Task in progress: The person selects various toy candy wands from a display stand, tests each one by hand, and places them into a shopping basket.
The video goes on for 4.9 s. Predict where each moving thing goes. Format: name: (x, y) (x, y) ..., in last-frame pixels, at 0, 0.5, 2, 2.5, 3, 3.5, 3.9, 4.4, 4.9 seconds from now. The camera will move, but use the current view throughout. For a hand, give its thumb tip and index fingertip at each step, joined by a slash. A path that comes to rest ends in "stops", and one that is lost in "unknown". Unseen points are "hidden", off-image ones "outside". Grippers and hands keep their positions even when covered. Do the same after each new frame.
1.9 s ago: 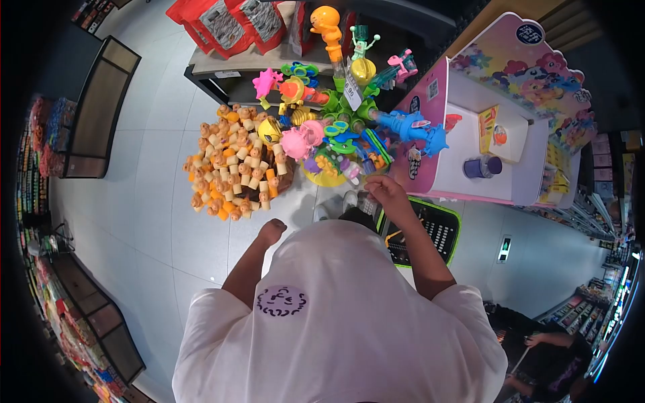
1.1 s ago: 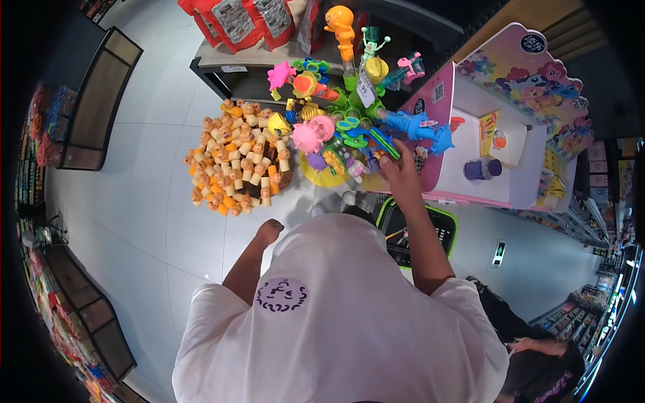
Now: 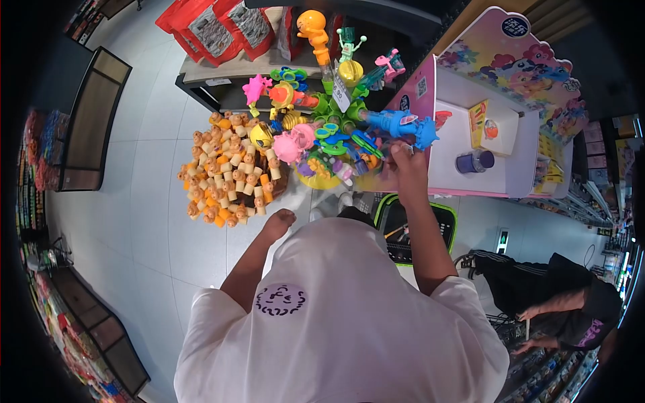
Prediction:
mint green figure candy wand: (347, 52) (347, 52) (347, 52) (379, 35) (354, 178) (334, 189) (325, 189) (340, 190) (384, 197)
left hand: (294, 218)/(294, 217) (306, 213)/(306, 210) (292, 204)/(291, 209) (295, 145)/(297, 127) (355, 160)/(367, 147) (314, 161)/(342, 161) (301, 161)/(330, 161) (308, 155)/(362, 157) (357, 175)/(398, 171)
right hand: (395, 145)/(395, 140) (395, 156)/(395, 146) (359, 41)/(362, 35) (420, 28)/(417, 19) (390, 145)/(386, 132) (362, 167)/(356, 147) (351, 219)/(340, 211) (344, 256)/(347, 247) (394, 252)/(393, 241)

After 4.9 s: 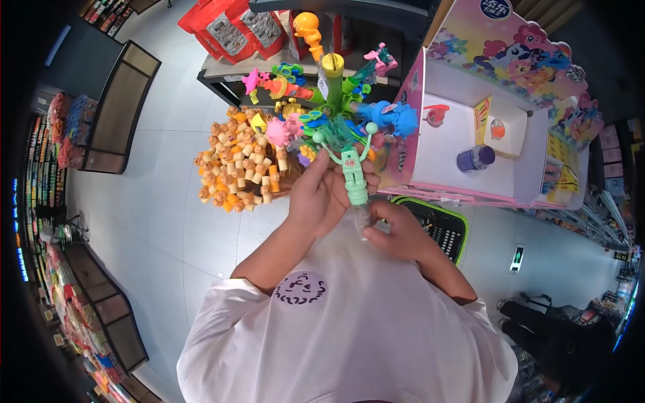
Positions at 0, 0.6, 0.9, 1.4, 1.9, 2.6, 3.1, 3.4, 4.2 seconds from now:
mint green figure candy wand: (353, 174) (386, 192) (403, 185) (376, 186) (382, 189) (368, 188) (366, 191) (376, 210) (377, 221)
left hand: (318, 147)/(360, 145) (373, 192)/(391, 181) (390, 202)/(399, 186) (373, 205)/(382, 187) (386, 205)/(395, 192) (395, 211)/(389, 193) (391, 212)/(385, 197) (393, 224)/(390, 195) (397, 231)/(391, 215)
right hand: (364, 234)/(365, 223) (398, 239)/(387, 230) (412, 229)/(395, 219) (399, 233)/(383, 224) (402, 236)/(386, 226) (388, 242)/(381, 230) (385, 244)/(379, 233) (378, 241)/(375, 224) (380, 226)/(385, 209)

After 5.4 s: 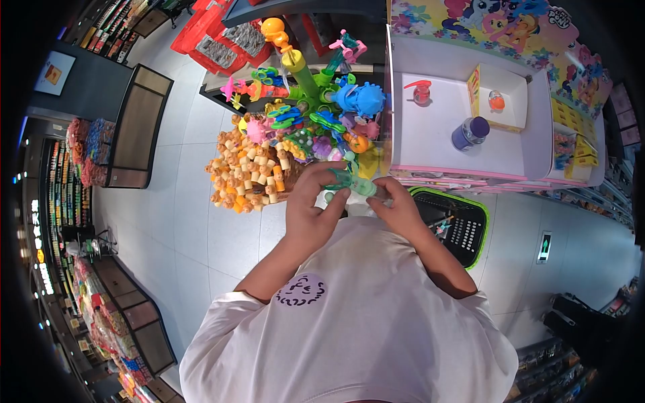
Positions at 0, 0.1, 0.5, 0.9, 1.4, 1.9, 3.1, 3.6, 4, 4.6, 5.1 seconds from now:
mint green figure candy wand: (357, 185) (359, 185) (362, 188) (360, 194) (361, 209) (359, 210) (365, 204) (354, 211) (361, 203) (354, 193) (351, 197)
left hand: (347, 192)/(339, 184) (349, 194)/(343, 186) (353, 196)/(338, 171) (354, 204)/(346, 179) (361, 223)/(366, 194) (359, 218)/(362, 205) (342, 213)/(352, 215) (342, 227)/(349, 214) (335, 219)/(342, 218) (344, 208)/(342, 175) (347, 211)/(343, 177)

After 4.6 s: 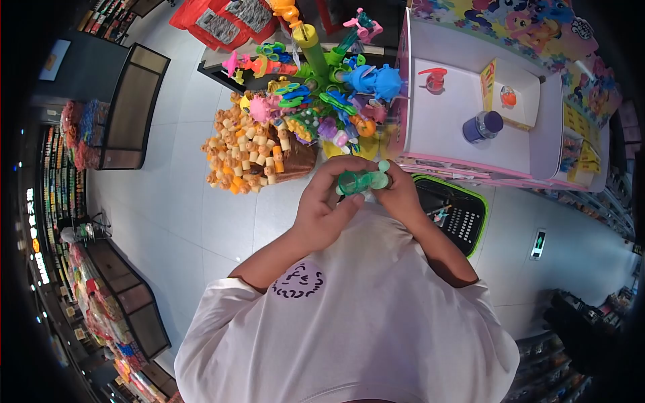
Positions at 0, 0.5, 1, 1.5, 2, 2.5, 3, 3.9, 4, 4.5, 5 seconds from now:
mint green figure candy wand: (367, 180) (363, 185) (366, 179) (377, 185) (385, 199) (385, 185) (374, 182) (382, 179) (381, 180) (376, 181) (375, 183)
left hand: (360, 198)/(361, 163) (363, 201)/(361, 165) (369, 193)/(365, 156) (382, 192)/(387, 167) (388, 199)/(402, 175) (379, 196)/(391, 162) (372, 191)/(366, 170) (378, 189)/(377, 182) (378, 189)/(377, 183) (371, 186)/(372, 181) (371, 196)/(368, 192)
right hand: (368, 184)/(373, 172) (372, 193)/(373, 178) (372, 194)/(375, 179) (377, 195)/(377, 178) (375, 203)/(374, 175) (389, 197)/(392, 155) (384, 188)/(384, 166) (395, 186)/(394, 163) (397, 186)/(395, 163) (394, 187)/(391, 160) (396, 186)/(390, 165)

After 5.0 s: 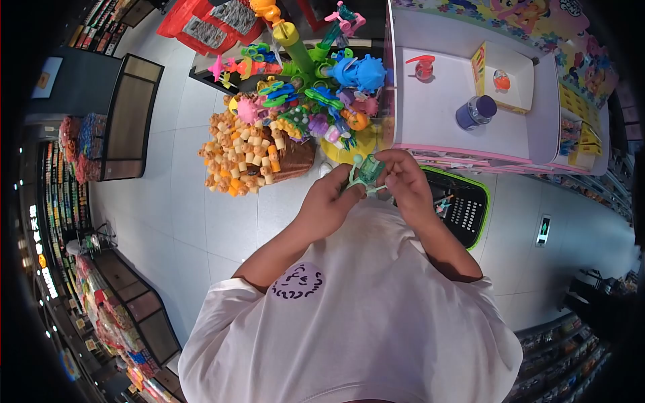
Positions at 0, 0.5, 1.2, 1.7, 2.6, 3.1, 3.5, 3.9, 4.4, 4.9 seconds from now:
mint green figure candy wand: (364, 176) (363, 180) (362, 182) (334, 176) (335, 160) (346, 147) (348, 147) (347, 149) (337, 155) (341, 163)
left hand: (360, 190)/(358, 185) (357, 193)/(356, 188) (357, 194)/(355, 192) (332, 178)/(337, 169) (328, 146)/(337, 136) (336, 153)/(346, 144) (342, 166)/(347, 145) (343, 178)/(344, 148) (329, 181)/(332, 157) (327, 191)/(335, 167)
right hand: (385, 178)/(377, 157) (384, 180)/(377, 162) (383, 186)/(376, 163) (371, 187)/(364, 160) (339, 209)/(346, 200) (346, 198)/(346, 190) (348, 197)/(348, 188) (347, 198)/(344, 187) (367, 174)/(360, 154) (371, 167)/(367, 152)

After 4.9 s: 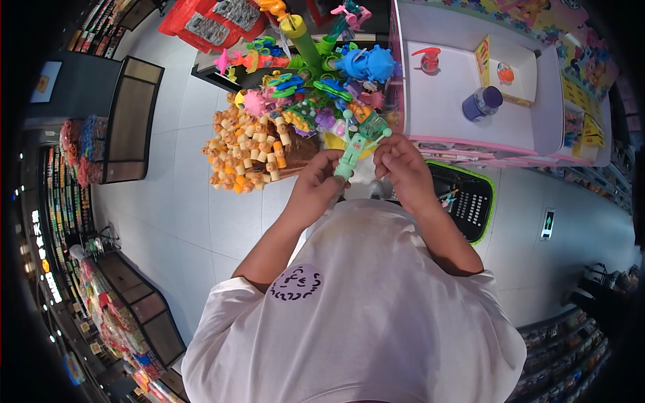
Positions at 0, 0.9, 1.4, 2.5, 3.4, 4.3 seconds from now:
mint green figure candy wand: (353, 153) (358, 154) (362, 149) (363, 148) (368, 173) (322, 248)
left hand: (340, 182)/(346, 157) (352, 173)/(347, 154) (356, 169)/(350, 150) (357, 167)/(350, 152) (353, 194)/(351, 182) (289, 250)/(290, 242)
right hand: (384, 157)/(379, 142) (386, 148)/(382, 139) (388, 142)/(386, 138) (394, 143)/(393, 142) (397, 167)/(395, 167) (348, 260)/(345, 258)

